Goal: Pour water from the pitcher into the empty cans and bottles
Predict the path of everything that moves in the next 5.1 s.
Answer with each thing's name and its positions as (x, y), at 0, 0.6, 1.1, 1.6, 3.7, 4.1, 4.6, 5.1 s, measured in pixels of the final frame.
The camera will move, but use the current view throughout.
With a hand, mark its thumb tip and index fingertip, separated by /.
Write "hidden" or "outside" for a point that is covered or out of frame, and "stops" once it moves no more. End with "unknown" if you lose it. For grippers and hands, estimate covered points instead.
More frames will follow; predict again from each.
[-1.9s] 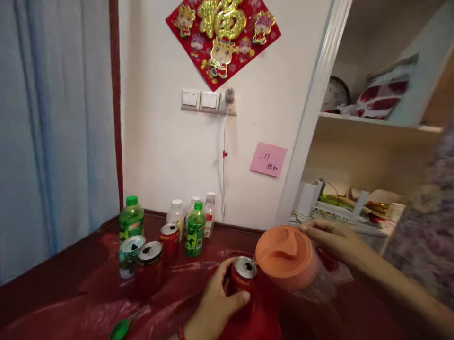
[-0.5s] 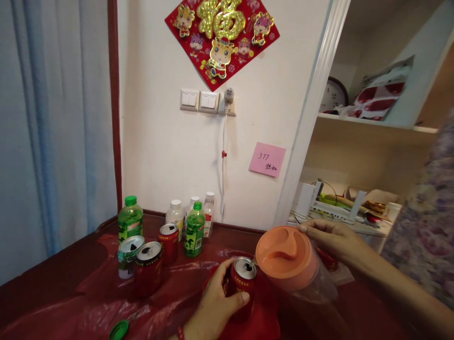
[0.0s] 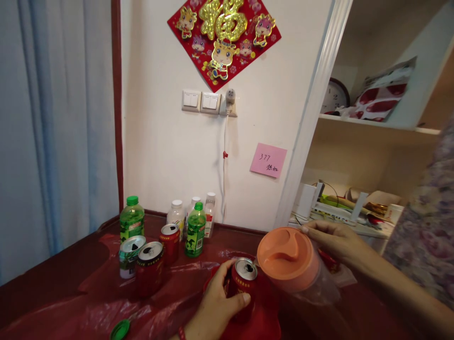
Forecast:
clear pitcher with orange lid: (296, 265) (295, 265) (295, 265) (296, 268) (326, 278) (337, 284) stops
left hand: (250, 298)/(241, 261) (250, 298)/(240, 261) (250, 299)/(241, 261) (251, 299)/(242, 262) (245, 288)/(237, 257) stops
right hand: (298, 225)/(304, 239) (299, 225)/(304, 238) (298, 224)/(305, 240) (298, 227)/(306, 242) (345, 257)/(337, 254) (357, 265)/(347, 263) unknown

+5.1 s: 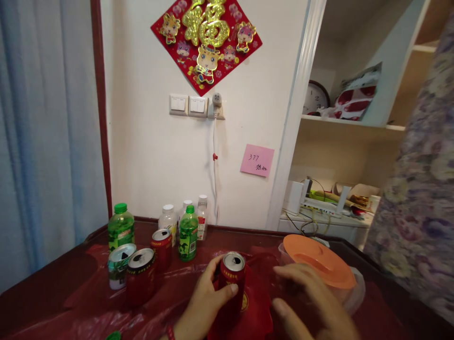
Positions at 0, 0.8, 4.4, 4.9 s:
red can with silver top: (231, 278) (244, 283) hidden hidden
left hand: (237, 285)/(230, 256) (244, 292)/(239, 258) (64, 226)/(57, 220) (33, 232)/(28, 225)
right hand: (282, 312)/(277, 274) (239, 317)/(245, 254) unknown

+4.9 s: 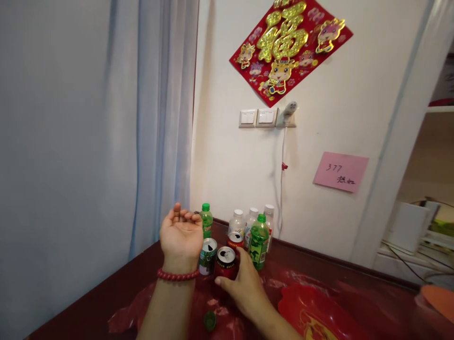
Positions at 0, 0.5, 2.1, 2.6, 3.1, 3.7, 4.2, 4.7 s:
clear pitcher with orange lid: (440, 310) (440, 310) outside outside (452, 333) (428, 324) (422, 322) (428, 326)
red can with black rim band: (226, 266) (255, 257) (327, 298) (343, 306) (340, 307) (342, 309) (340, 309) (342, 313)
left hand: (178, 212)/(178, 207) (211, 204)/(217, 199) (335, 312)/(313, 268) (350, 317)/(324, 273) (354, 331)/(320, 276) (358, 339)/(324, 279) (346, 338)/(321, 280) outside/(323, 283)
right hand: (222, 279)/(235, 247) (247, 267)/(257, 237) outside unknown

